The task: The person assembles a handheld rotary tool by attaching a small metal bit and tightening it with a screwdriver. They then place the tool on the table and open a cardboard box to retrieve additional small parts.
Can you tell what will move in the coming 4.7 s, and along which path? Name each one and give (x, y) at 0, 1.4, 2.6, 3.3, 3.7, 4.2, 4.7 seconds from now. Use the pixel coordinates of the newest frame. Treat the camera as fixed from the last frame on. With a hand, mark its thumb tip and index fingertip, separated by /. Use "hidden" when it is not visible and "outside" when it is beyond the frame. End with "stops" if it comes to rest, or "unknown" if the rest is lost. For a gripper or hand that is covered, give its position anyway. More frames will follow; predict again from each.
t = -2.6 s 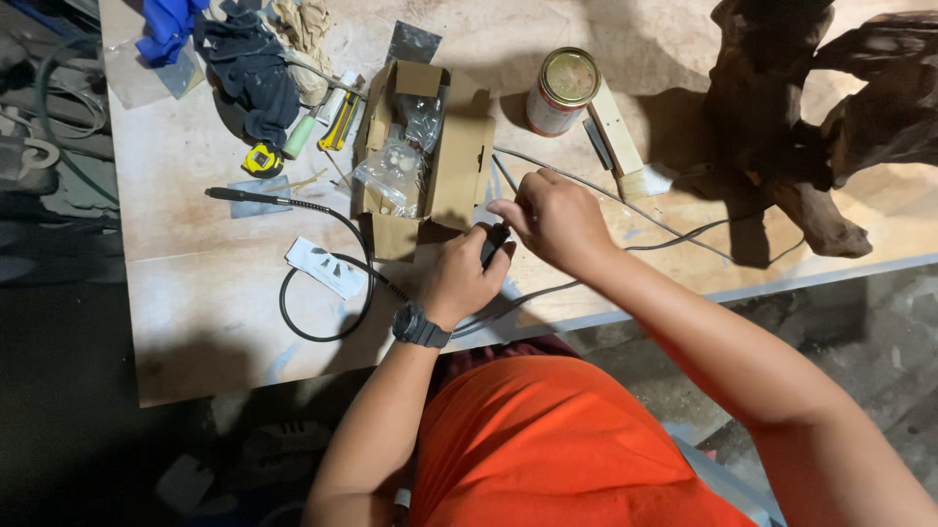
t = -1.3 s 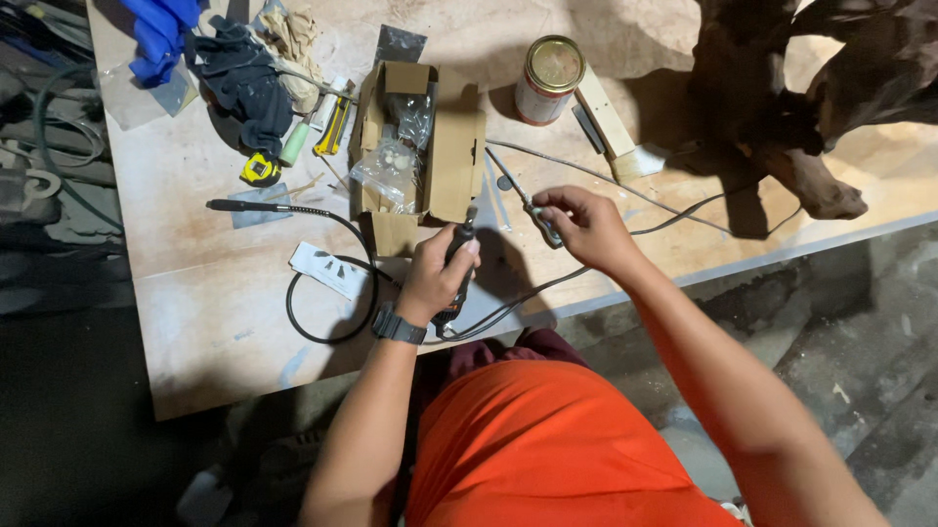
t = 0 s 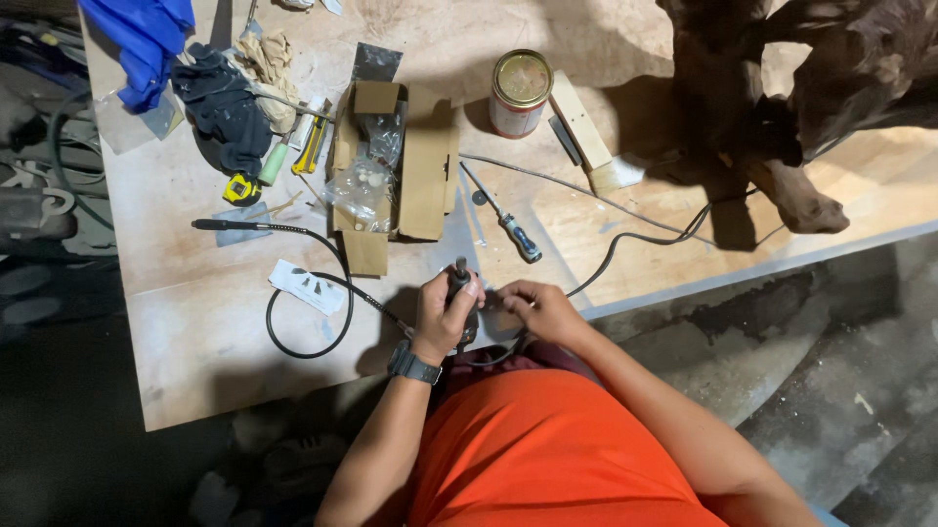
black rotary tool: (463, 302) (418, 285) (414, 232) (420, 215) (421, 210) (421, 217) (424, 231)
left hand: (474, 278)/(478, 294) (473, 272)/(461, 282) (489, 243)/(490, 240) (489, 239)/(489, 240) (482, 240)/(486, 244) (478, 243)/(483, 242) (471, 243)/(477, 242)
right hand: (504, 300)/(498, 295) (492, 195)/(499, 194) (504, 236)/(498, 238) (506, 236)/(499, 239) (501, 231)/(493, 246) (487, 245)/(483, 248) (483, 237)/(475, 251)

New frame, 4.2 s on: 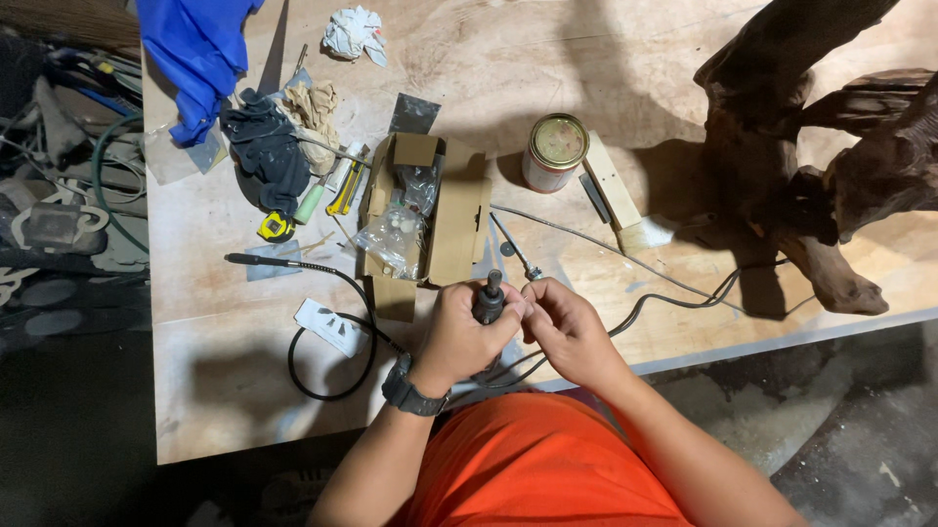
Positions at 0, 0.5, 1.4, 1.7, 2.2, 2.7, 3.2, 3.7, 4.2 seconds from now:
black rotary tool: (487, 309) (480, 312) (495, 310) (531, 295) (564, 275) (559, 279) (615, 261) stops
clear plastic bag of white polishing wheels: (391, 237) (391, 237) (391, 237) (391, 237) (391, 237) (399, 246) (383, 237) (390, 228) (398, 213)
left hand: (518, 309)/(524, 308) (508, 304)/(514, 303) (476, 264)/(490, 279) (496, 268)/(496, 263) (418, 240)/(420, 217) (407, 240)/(402, 207) (372, 224)/(375, 230) (393, 201)/(395, 210) (399, 199)/(400, 201)
right hand: (524, 307)/(519, 310) (520, 299)/(511, 313) (528, 302)/(530, 302) (565, 290)/(559, 286) (598, 282)/(602, 279) (579, 289)/(586, 287) (515, 270)/(517, 260) (500, 275)/(500, 267) (488, 269)/(485, 266)

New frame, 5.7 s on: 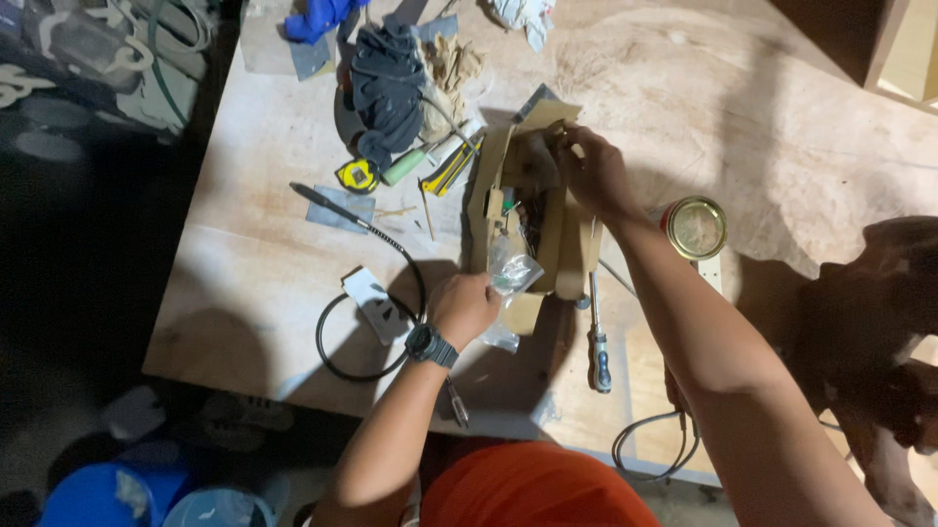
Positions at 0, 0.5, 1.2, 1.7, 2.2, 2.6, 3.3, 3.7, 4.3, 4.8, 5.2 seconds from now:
cardboard box: (532, 217) (533, 219) (532, 221) (529, 220) (531, 222) (529, 236) stops
clear plastic bag of white polishing wheels: (510, 274) (548, 261) (548, 261) (548, 261) (548, 261) (548, 261) (548, 261) (548, 261) (548, 261) hidden hidden
clear plastic bag of dark parts: hidden hidden hidden hidden hidden hidden hidden (519, 175) (532, 264) (537, 284) (535, 286)
left hand: (490, 289)/(489, 291) (542, 218)/(545, 203) (538, 184)/(550, 178) (544, 168)/(539, 166) (523, 174)/(513, 155) (533, 165)/(526, 172) (540, 167)/(532, 175) (538, 201)/(531, 208) (512, 253)/(513, 251) (525, 285)/(525, 271) (526, 290)/(521, 255)
right hand: (562, 147)/(562, 144) (556, 161)/(557, 158) (558, 216)/(554, 208) (559, 218)/(555, 213) (563, 211)/(562, 204) (577, 226)/(574, 223) (592, 239)/(593, 237) (582, 251)/(582, 250) (563, 278)/(561, 278) (562, 286)/(558, 282) (565, 292)/(563, 292)

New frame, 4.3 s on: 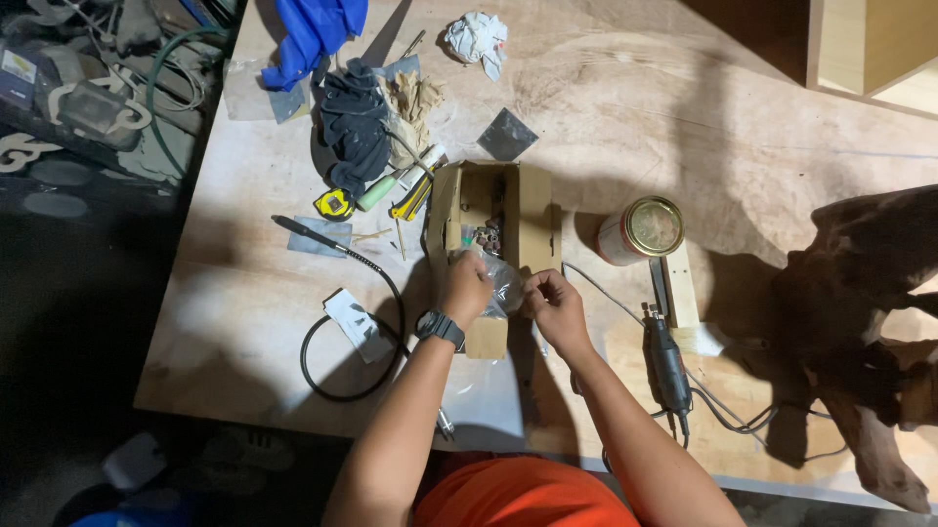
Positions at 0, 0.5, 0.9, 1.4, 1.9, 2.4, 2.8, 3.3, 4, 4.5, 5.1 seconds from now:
clear plastic bag of white polishing wheels: (498, 300) hidden hidden hidden hidden hidden hidden hidden (503, 367) (481, 360) (479, 368)
clear plastic bag of dark parts: (498, 278) (505, 297) (499, 297) (505, 306) (503, 322) (500, 328) (501, 330) (505, 329) hidden hidden hidden
left hand: (478, 269)/(480, 267) (494, 299)/(494, 286) (488, 302)/(482, 269) (496, 326)/(502, 303) (506, 362)/(503, 357) (511, 358)/(501, 357) (503, 346)/(497, 351) (503, 349)/(495, 350) (497, 359)/(493, 346) (459, 330)/(466, 305) (463, 320)/(454, 302)
right hand: (528, 289)/(526, 289) (528, 297)/(524, 293) (531, 302)/(529, 302) (528, 318)/(527, 316) (526, 337)/(525, 331) (516, 341)/(518, 336) (518, 335)/(516, 330) (520, 336)/(519, 333) (534, 335)/(531, 333) (488, 357)/(478, 342) (486, 361)/(483, 350)

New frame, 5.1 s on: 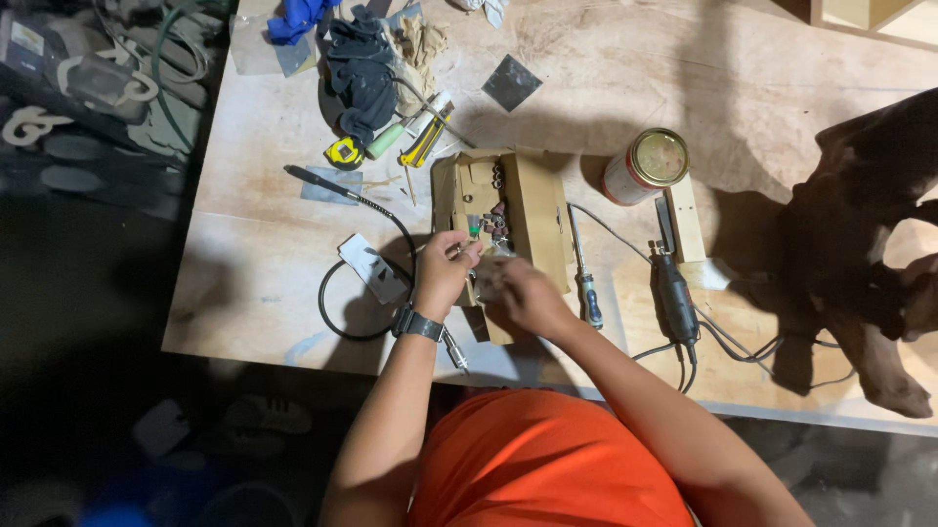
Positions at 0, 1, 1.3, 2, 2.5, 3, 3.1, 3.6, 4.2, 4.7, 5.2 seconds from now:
black rotary tool: (674, 299) (674, 299) (674, 299) (674, 299) (674, 299) (674, 299) (674, 299) (674, 299) (674, 297) (661, 311) (681, 338)
clear plastic bag of white polishing wheels: (492, 274) (517, 277) (526, 279) (521, 291) stops
small metal wrench: hidden hidden hidden hidden hidden hidden (517, 240) (586, 327) (620, 318) (692, 295) (731, 335)
left hand: (474, 249)/(465, 235) (498, 249)/(511, 243) (517, 300)/(522, 281) (497, 278)/(497, 270) (502, 269)/(500, 268) (510, 243)/(502, 243) (518, 247)/(514, 236) (589, 327)/(590, 319) (613, 321)/(610, 315) (686, 295)/(686, 288) (714, 343)/(688, 267)
right hand: (498, 289)/(494, 277) (554, 292)/(553, 288) (552, 289)/(550, 284) (533, 280)/(526, 273) (568, 288)/(566, 279) (609, 306)/(609, 303) (610, 305)/(610, 300) (605, 309)/(606, 303) (665, 317)/(697, 306) (671, 342)/(689, 318) (750, 314)/(745, 314)

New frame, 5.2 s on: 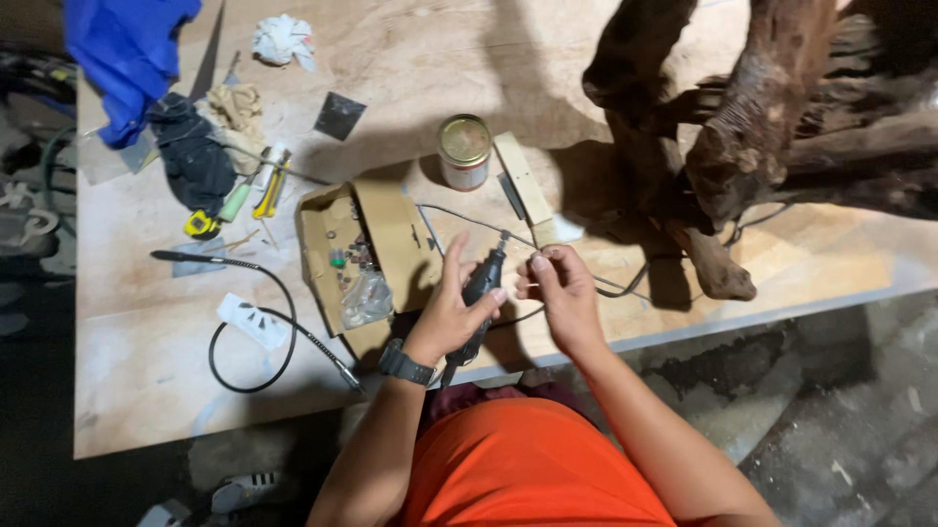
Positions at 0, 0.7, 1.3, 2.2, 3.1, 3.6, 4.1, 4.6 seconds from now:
black rotary tool: (479, 300) (467, 301) (467, 315) (466, 312) (445, 350) (445, 355) (454, 353) (483, 308)
small metal wrench: (529, 283) (519, 283) (515, 284) (509, 280) (493, 288) (496, 301) hidden hidden
left hand: (501, 295)/(466, 236) (492, 304)/(477, 268) (495, 315)/(495, 291) (490, 308)/(489, 294) (471, 286)/(498, 318) (468, 299)/(493, 336) (490, 305)/(504, 338) (519, 307)/(494, 287)
right hand: (537, 259)/(535, 260) (526, 292)/(521, 291) (521, 289)/(513, 285) (522, 288)/(514, 281) (494, 291)/(485, 282) (505, 307)/(479, 302) (516, 300)/(510, 288) (518, 276)/(524, 278)

